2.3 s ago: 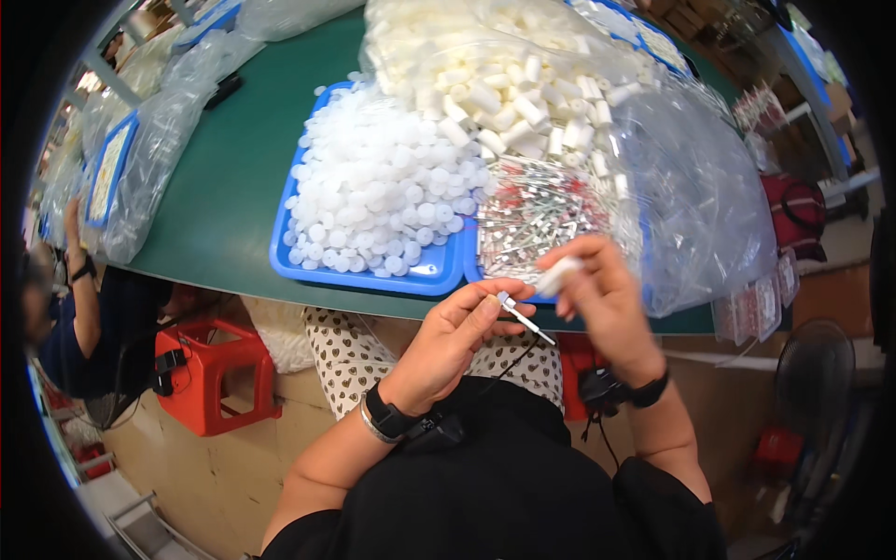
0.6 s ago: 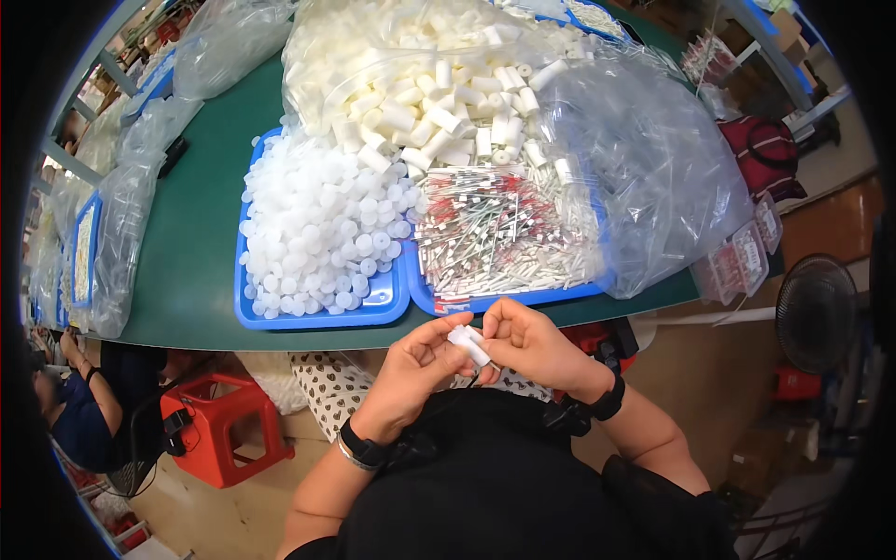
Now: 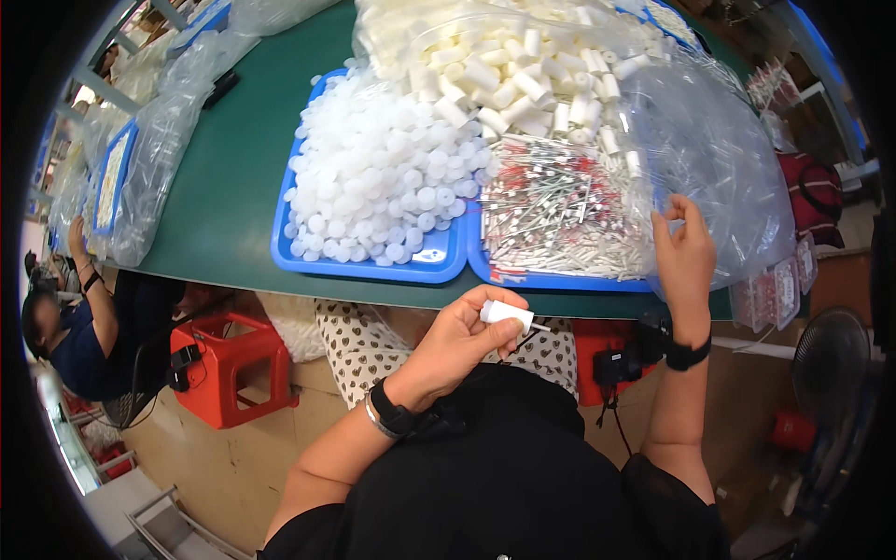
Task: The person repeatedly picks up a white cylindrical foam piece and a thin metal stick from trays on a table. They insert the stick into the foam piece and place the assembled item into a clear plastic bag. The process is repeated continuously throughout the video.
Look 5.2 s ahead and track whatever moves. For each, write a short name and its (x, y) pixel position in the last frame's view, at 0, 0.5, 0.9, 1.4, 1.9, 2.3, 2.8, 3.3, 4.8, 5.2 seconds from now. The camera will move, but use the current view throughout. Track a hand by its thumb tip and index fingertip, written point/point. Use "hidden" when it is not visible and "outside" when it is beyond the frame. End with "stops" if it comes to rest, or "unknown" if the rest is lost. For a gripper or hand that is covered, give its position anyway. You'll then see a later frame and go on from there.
thin metal stick with white cap: (533, 326) (503, 311) (504, 300) hidden hidden hidden hidden hidden hidden hidden
white foam cylinder: (510, 316) (479, 304) (477, 300) (502, 327) (506, 310) (487, 318) (481, 313) (487, 320) hidden hidden
clear plastic tube: hidden (549, 306) (515, 302) (517, 329) (512, 311) (491, 319) (484, 315) (491, 321) hidden hidden
left hand: (517, 320)/(521, 305) (478, 285)/(486, 295) (486, 293)/(487, 287) (523, 340)/(525, 287) (477, 290)/(514, 267) (466, 292)/(501, 277) (460, 288)/(498, 260) (467, 295)/(501, 263) (385, 309)/(398, 302) (437, 251)/(435, 233)
right hand: (653, 224)/(664, 204) (552, 322)/(547, 294) (513, 320)/(522, 297) (511, 337)/(505, 319) (501, 321)/(503, 299) (483, 324)/(487, 306) (483, 321)/(481, 297) (481, 325)/(484, 303) (473, 344)/(476, 317) (555, 242)/(545, 231)

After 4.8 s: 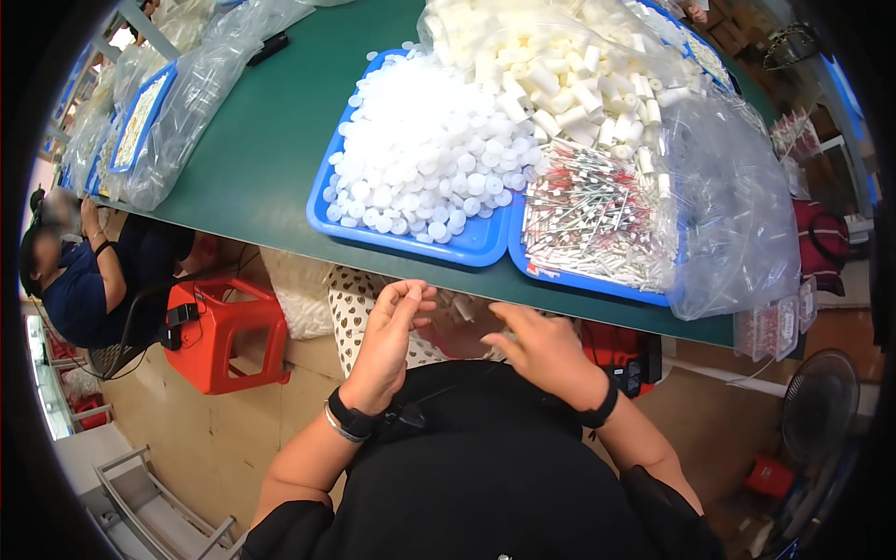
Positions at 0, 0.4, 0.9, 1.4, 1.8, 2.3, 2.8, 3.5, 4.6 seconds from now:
thin metal stick with red wire: hidden hidden hidden (548, 269) (547, 273) (545, 275) (541, 277) (541, 283) (529, 296)
left hand: (415, 288)/(427, 283) (479, 236)/(480, 218) (493, 204)/(496, 192) (502, 256)/(512, 246) (493, 259)/(510, 247) (489, 254)/(509, 250) (494, 258)/(512, 251) (498, 257)/(516, 252) (491, 260)/(513, 266)
right hand: (497, 334)/(504, 308) (589, 246)/(582, 233) (583, 242)/(588, 235) (564, 281)/(570, 272) (565, 286)/(571, 279) (562, 288)/(568, 284) (559, 290)/(563, 283) (554, 295)/(562, 293) (586, 275)/(591, 266)

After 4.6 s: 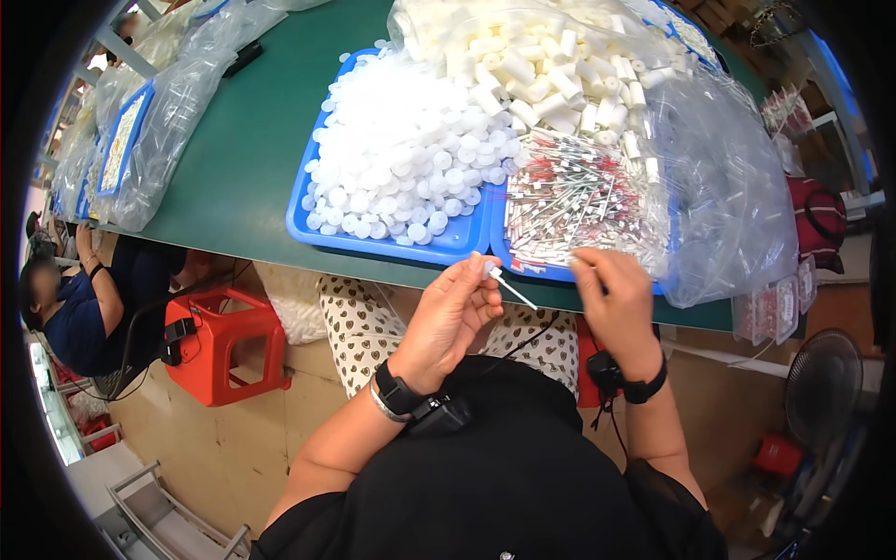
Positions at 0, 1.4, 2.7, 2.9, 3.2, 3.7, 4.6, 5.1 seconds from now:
round translucent cap: (491, 270) (489, 257) (504, 272) (503, 265) (519, 276) (518, 279) (512, 289) (495, 286)
thin metal stick with red wire: (515, 293) (524, 270) (517, 299) (519, 295) (534, 311) (532, 310) (541, 326) (543, 303)
white foam cylinder: hidden hidden hidden (631, 121) (572, 277) (554, 290) (526, 306) (521, 295)
left hand: (474, 259)/(498, 263) (477, 250)/(496, 236) (489, 260)/(512, 258) (487, 254)/(513, 251) (505, 268)/(535, 263) (504, 272)/(528, 269) (523, 296)/(531, 277) (516, 276)/(527, 291)
right hand: (574, 269)/(578, 259) (562, 285)/(568, 281) (628, 122)/(620, 113) (626, 140)/(634, 126) (563, 293)/(577, 271) (544, 309)/(551, 289) (616, 251)/(620, 238) (660, 246)/(664, 230)

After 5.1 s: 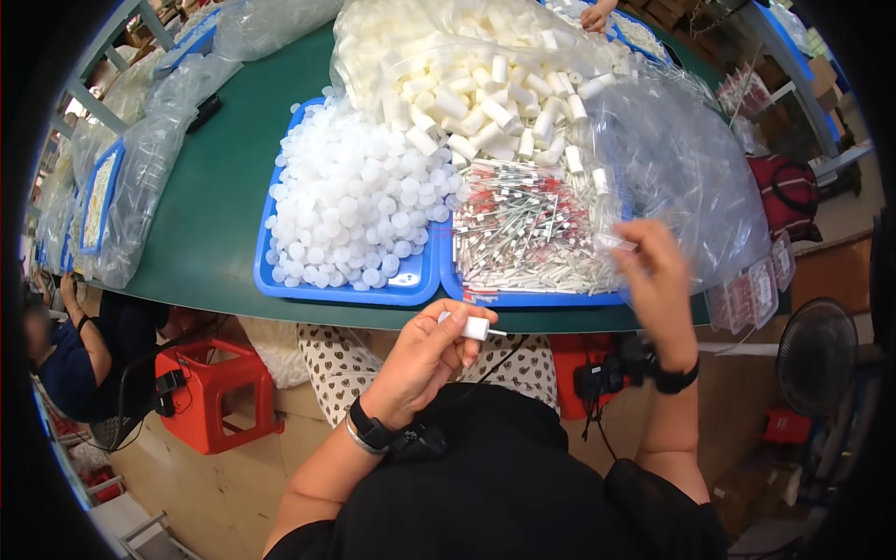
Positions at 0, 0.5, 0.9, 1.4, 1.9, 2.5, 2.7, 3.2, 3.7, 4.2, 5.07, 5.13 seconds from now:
round translucent cap: (447, 321) (433, 316) (434, 320) (446, 330) (468, 329) (449, 317) (444, 319) (442, 319) (436, 330) (427, 337) hidden hidden
thin metal stick with red wire: (494, 332) (483, 313) (484, 318) hidden hidden hidden hidden hidden hidden hidden hidden hidden
white foam cylinder: (472, 326) (460, 314) (458, 318) (464, 328) (480, 329) (460, 321) (459, 325) (457, 326) (448, 340) (439, 345) hidden hidden
clear plastic tube: (613, 244) (495, 322) (493, 322) (486, 325) (486, 330) (466, 324) (465, 327) (462, 328) (456, 347) (448, 352) hidden hidden
left hand: (464, 309)/(478, 321) (450, 301)/(462, 303) (455, 308)/(464, 302) (479, 331)/(478, 315) (465, 316)/(488, 286) (424, 304)/(475, 285) (422, 300)/(470, 283) (415, 307)/(462, 286) (409, 311)/(457, 295) (394, 324)/(443, 308) (402, 297)/(406, 292) (411, 275)/(409, 262)
right hand: (610, 258)/(613, 240) (502, 338)/(503, 314) (501, 337)/(501, 312) (496, 338)/(495, 319) (476, 339)/(473, 318) (451, 334)/(458, 313) (452, 335)/(456, 311) (446, 334)/(449, 318) (458, 316)/(433, 347) (445, 323)/(429, 355) (470, 303)/(471, 284) (479, 258)/(477, 241)

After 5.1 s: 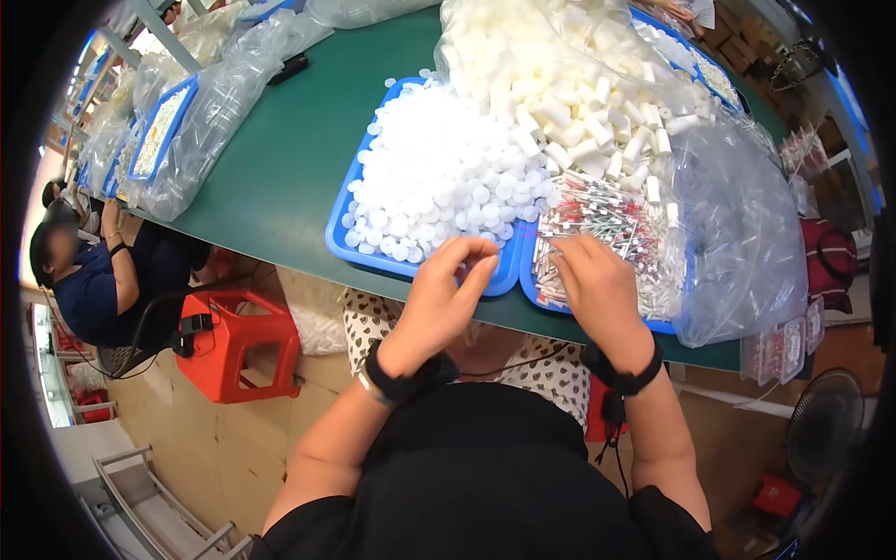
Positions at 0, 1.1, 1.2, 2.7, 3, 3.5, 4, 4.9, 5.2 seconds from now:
round translucent cap: hidden hidden hidden (518, 276) (517, 280) (531, 290) (532, 290) (531, 286) (548, 285)
thin metal stick with red wire: hidden hidden hidden (549, 294) (553, 296) (546, 294) (544, 305) (555, 304) (573, 304)
left hand: (492, 266)/(491, 253) (507, 225)/(502, 212) (509, 226)/(504, 213) (511, 275)/(522, 264) (506, 273)/(520, 266) (519, 284)/(536, 277) (513, 282)/(529, 277) (512, 277)/(535, 271) (530, 275)/(553, 269)
right hand: (557, 263)/(559, 247) (590, 256)/(592, 248) (592, 259)/(593, 251) (565, 299)/(572, 295) (563, 301)/(571, 299) (552, 306)/(561, 301) (546, 313)/(550, 303) (646, 287)/(648, 285) (592, 320)/(597, 314)

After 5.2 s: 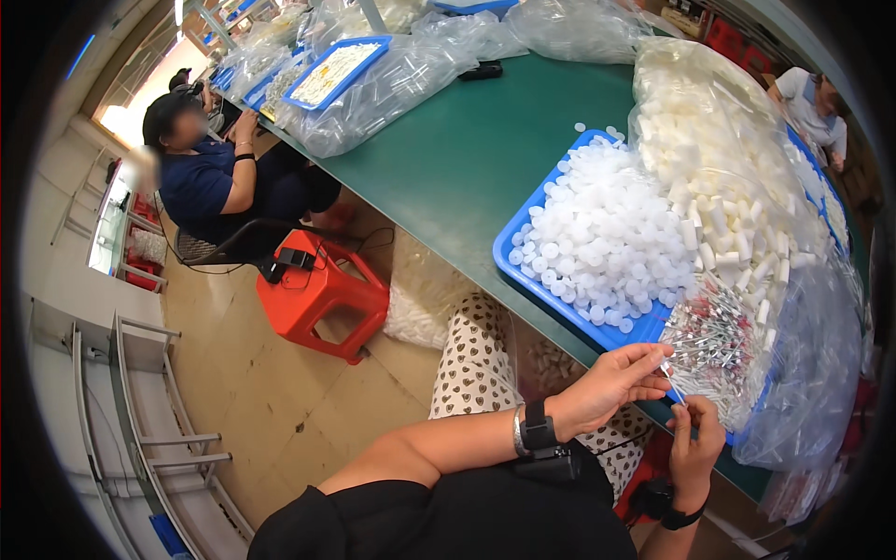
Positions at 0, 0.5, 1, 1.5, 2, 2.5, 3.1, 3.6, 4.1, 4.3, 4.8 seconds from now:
round translucent cap: (664, 364) (658, 365) (664, 372) (655, 377) (654, 383) (650, 378) (650, 389) (645, 376) (637, 379) (641, 380) (645, 362)
thin metal stick with red wire: (675, 388) (670, 387) (670, 391) (662, 384) (661, 394) (663, 396) (656, 397) (654, 396) (643, 399) (648, 400) (653, 385)
white foam cylinder: hidden hidden hidden hidden hidden hidden hidden hidden hidden (759, 289) (754, 309)
left hand: (656, 350)/(670, 352) (654, 354)/(666, 351) (658, 371)/(670, 361) (646, 376)/(660, 366) (651, 381)/(662, 372) (645, 376)/(655, 370) (645, 387)/(656, 377) (643, 375)/(655, 370) (637, 372)/(648, 372) (641, 371)/(651, 373) (638, 352)/(656, 354)
right hand: (682, 407)/(688, 404) (677, 405)/(683, 404) (671, 401)/(677, 400) (662, 392)/(668, 382) (672, 395)/(673, 384) (655, 399)/(673, 381) (652, 404)/(656, 395) (759, 341)/(761, 336) (753, 283)/(755, 289) (749, 288)/(754, 292) (757, 324)/(754, 305)

